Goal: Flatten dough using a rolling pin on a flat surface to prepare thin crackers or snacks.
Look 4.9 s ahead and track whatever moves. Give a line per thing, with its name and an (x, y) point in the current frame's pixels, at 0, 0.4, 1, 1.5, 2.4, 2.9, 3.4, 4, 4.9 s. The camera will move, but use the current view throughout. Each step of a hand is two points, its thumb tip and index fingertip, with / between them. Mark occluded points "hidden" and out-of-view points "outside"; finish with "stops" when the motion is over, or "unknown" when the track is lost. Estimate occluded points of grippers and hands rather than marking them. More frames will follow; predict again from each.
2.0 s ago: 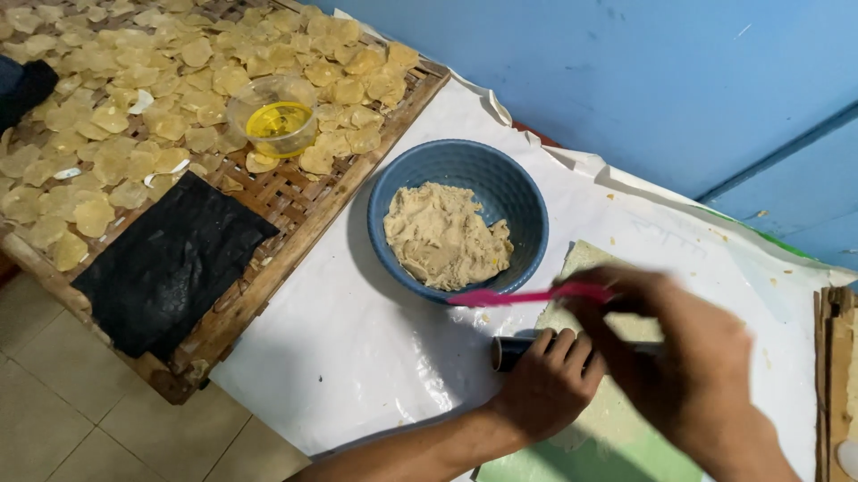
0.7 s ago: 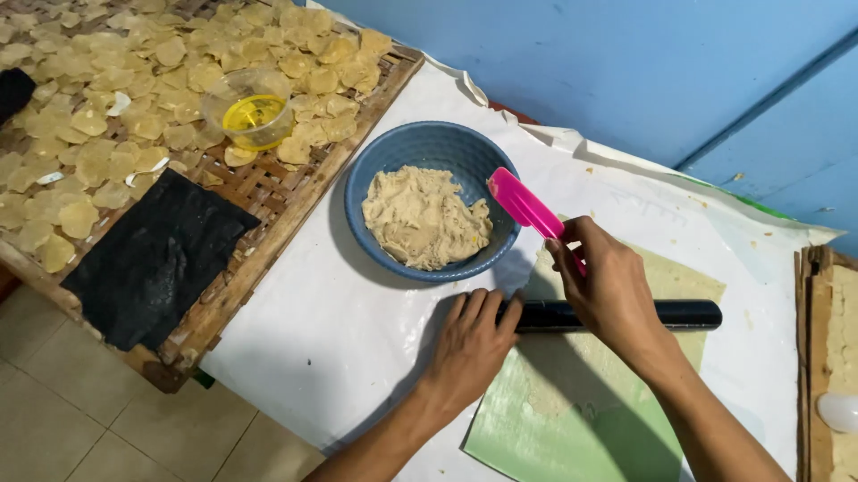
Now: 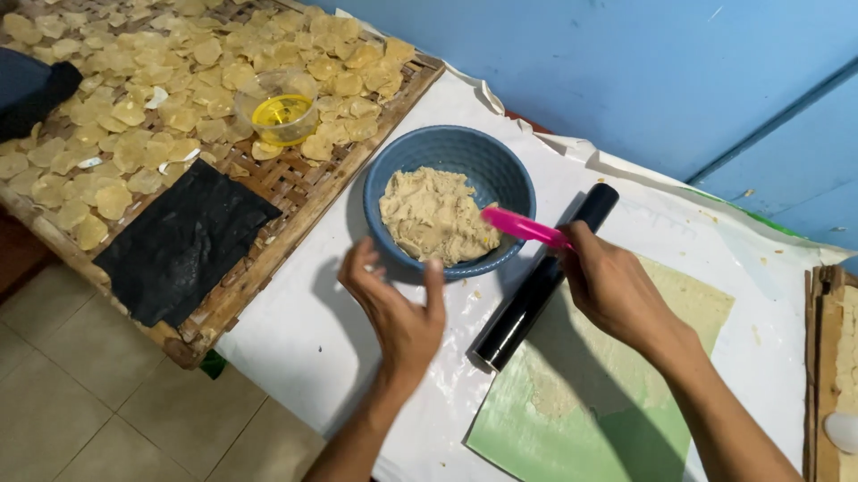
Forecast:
pink plastic spatula: (539, 233) (507, 203) (482, 225) (480, 243) (472, 248) (469, 242) (484, 242) (485, 242) (495, 200)
blue bowl of dough: (449, 202) (446, 198) (446, 203) (469, 211) stops
left hand: (434, 256)/(370, 235) (382, 217)/(382, 207) (386, 220)/(387, 220) (393, 220)/(392, 236) (396, 221)/(392, 242) (396, 222)/(392, 241) (395, 221)/(391, 241) (395, 220)/(391, 241) (391, 215)/(398, 235)
right hand: (565, 259)/(562, 249) (505, 204)/(515, 193) (476, 210)/(495, 208) (472, 250)/(492, 254) (461, 252)/(495, 247) (453, 245)/(489, 246) (466, 243)/(491, 248) (466, 248)/(496, 247) (479, 198)/(506, 232)

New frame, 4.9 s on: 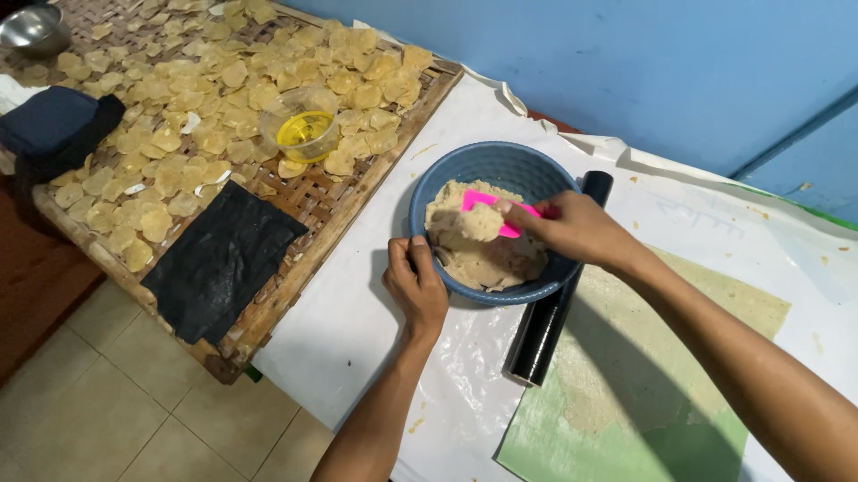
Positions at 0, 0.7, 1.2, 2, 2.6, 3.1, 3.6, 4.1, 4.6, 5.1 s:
pink plastic spatula: (523, 214) (771, 459) (705, 329) (532, 222) stops
black rolling pin: (562, 281) (562, 281) (562, 281) (561, 268) (641, 296) (676, 398) (680, 366) (672, 382) (674, 432) (669, 473)
small lump of dough: (481, 222) (782, 457) (776, 456) (766, 454) (770, 453) (787, 451) stops
left hand: (417, 238)/(424, 258) (428, 243)/(428, 262) (421, 238)/(423, 253) (576, 360)/(544, 310) (622, 422)/(626, 365) (665, 412)/(698, 381) (743, 359)/(710, 301) (696, 408)/(702, 361) (661, 468)/(692, 419) outside/(675, 441)
right hand: (506, 217)/(536, 250) outside/(815, 480) (728, 385)/(738, 341) (749, 455)/(759, 430) (725, 440)/(730, 432) (798, 419)/(822, 389) (803, 349)/(819, 321) (812, 384)/(843, 348) (763, 473)/(813, 429) outside

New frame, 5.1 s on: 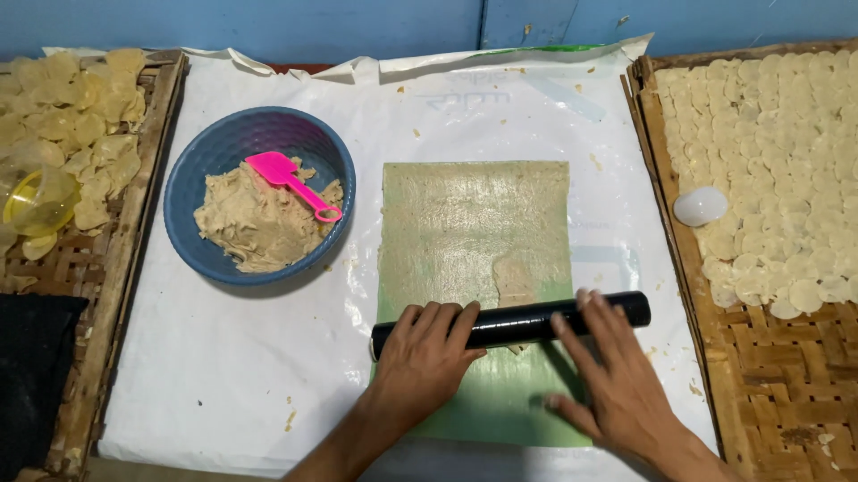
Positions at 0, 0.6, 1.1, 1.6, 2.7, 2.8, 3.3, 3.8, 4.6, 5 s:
black rolling pin: (511, 325) (499, 248) (490, 195) (491, 202) (502, 264) (504, 267) (503, 253) (497, 252) (505, 285) (498, 256)
green plastic sheet: (479, 295) (479, 295) (479, 295) (479, 295) (479, 295) (479, 295) (463, 237) (447, 227) stops
left hand: (486, 348)/(473, 302) (472, 269)/(471, 233) (459, 154)/(435, 116) (472, 171)/(439, 135) (474, 284)/(452, 234) (467, 304)/(456, 252) (463, 279)/(459, 235) (464, 273)/(469, 233) (460, 305)/(462, 265) (464, 271)/(453, 227)
right hand: (543, 397)/(557, 316) (522, 283)/(516, 232) (508, 131)/(520, 96) (517, 159)/(526, 120) (542, 268)/(554, 212) (551, 280)/(561, 226) (503, 383)/(478, 340) (542, 208)/(533, 167) (549, 305)/(553, 251) (530, 252)/(534, 207)

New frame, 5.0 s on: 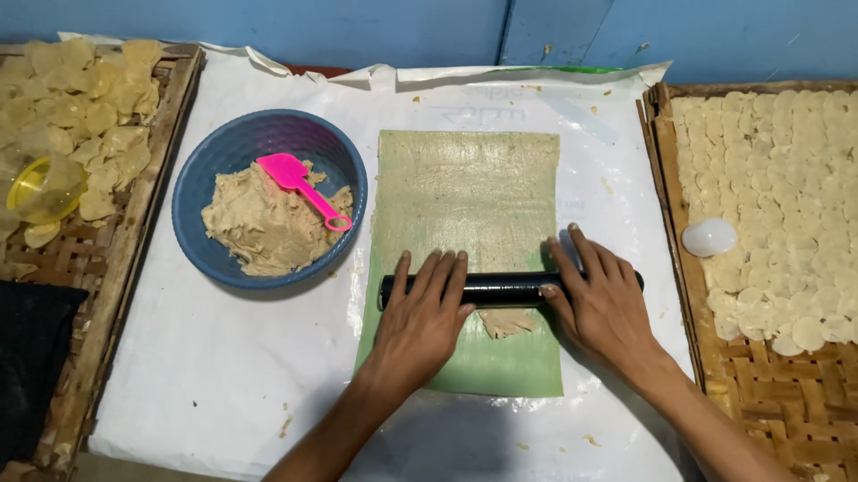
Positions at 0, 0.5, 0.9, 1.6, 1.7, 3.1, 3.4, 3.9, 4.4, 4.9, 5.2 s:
black rolling pin: (511, 289) (498, 241) (500, 248) (508, 286) (504, 281) (515, 339) (516, 352) (523, 314) (524, 373) (526, 354) (531, 321)
left hand: (475, 302)/(466, 255) (460, 191)/(430, 153) (468, 211)/(438, 174) (475, 332)/(452, 273) (480, 308)/(452, 252) (463, 349)/(471, 314) (455, 364)/(470, 326) (494, 276)/(474, 229) (466, 394)/(469, 353) (472, 356)/(483, 323) (501, 310)/(487, 257)
right hand: (542, 285)/(549, 239) (538, 170)/(553, 129) (535, 202)/(558, 158) (554, 307)/(571, 252) (557, 275)/(568, 222) (578, 362)/(591, 316) (563, 368)/(572, 316) (576, 269)/(596, 233) (569, 415)/(584, 354) (566, 385)/(574, 340) (565, 331)/(587, 284)

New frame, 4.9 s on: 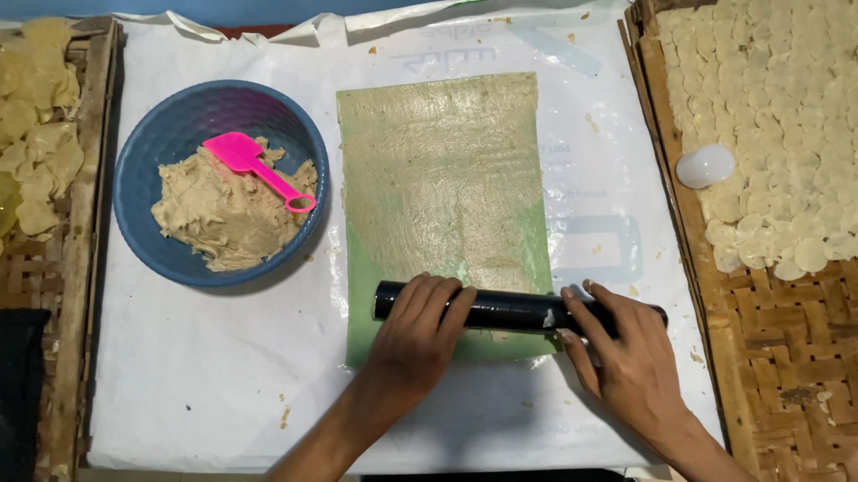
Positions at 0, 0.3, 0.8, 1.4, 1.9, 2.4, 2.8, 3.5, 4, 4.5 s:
black rolling pin: (520, 312) (522, 277) (533, 233) (525, 268) (487, 205) (537, 264) (538, 244) (473, 156) (532, 243) (532, 226)
left hand: (465, 322)/(472, 287) (489, 270)/(469, 216) (511, 177)/(480, 120) (476, 303)/(459, 261) (454, 229)/(412, 192) (545, 359)/(523, 309) (501, 302)/(477, 265) (452, 188)/(404, 151) (574, 345)/(543, 302) (497, 280)/(473, 243)
right hand: (564, 336)/(569, 290) (558, 283)/(577, 230) (587, 188)/(605, 136) (553, 238)/(554, 183) (504, 141)/(508, 88) (622, 259)/(614, 206) (569, 182)/(539, 145) (478, 96)/(469, 46) (621, 232)/(604, 185) (556, 141)/(535, 106)

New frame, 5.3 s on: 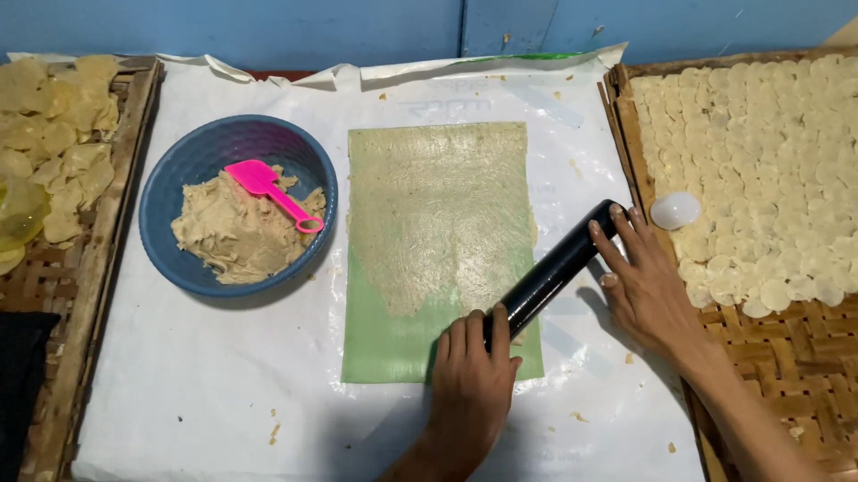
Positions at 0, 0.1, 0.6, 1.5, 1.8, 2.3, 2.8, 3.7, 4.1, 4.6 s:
black rolling pin: (546, 280) (554, 287) (514, 277) (490, 274) (498, 310) (502, 346) (502, 279) (514, 342) (519, 386) (522, 393)
left hand: (516, 355)/(502, 308) (520, 353)/(507, 302) (457, 333)/(452, 286) (463, 213)/(425, 180) (474, 299)/(440, 251) (455, 361)/(454, 343) (463, 296)/(457, 268) (477, 406)/(464, 349) (470, 411)/(453, 373) (463, 411)/(457, 388)
right hand: (600, 270)/(592, 224) (613, 276)/(600, 234) (573, 243)/(567, 197) (527, 213)/(544, 170) (531, 308)/(549, 246) (522, 380)/(538, 318) (534, 259)/(547, 215) (561, 395)/(566, 339) (562, 417)/(582, 381) (542, 412)/(534, 385)

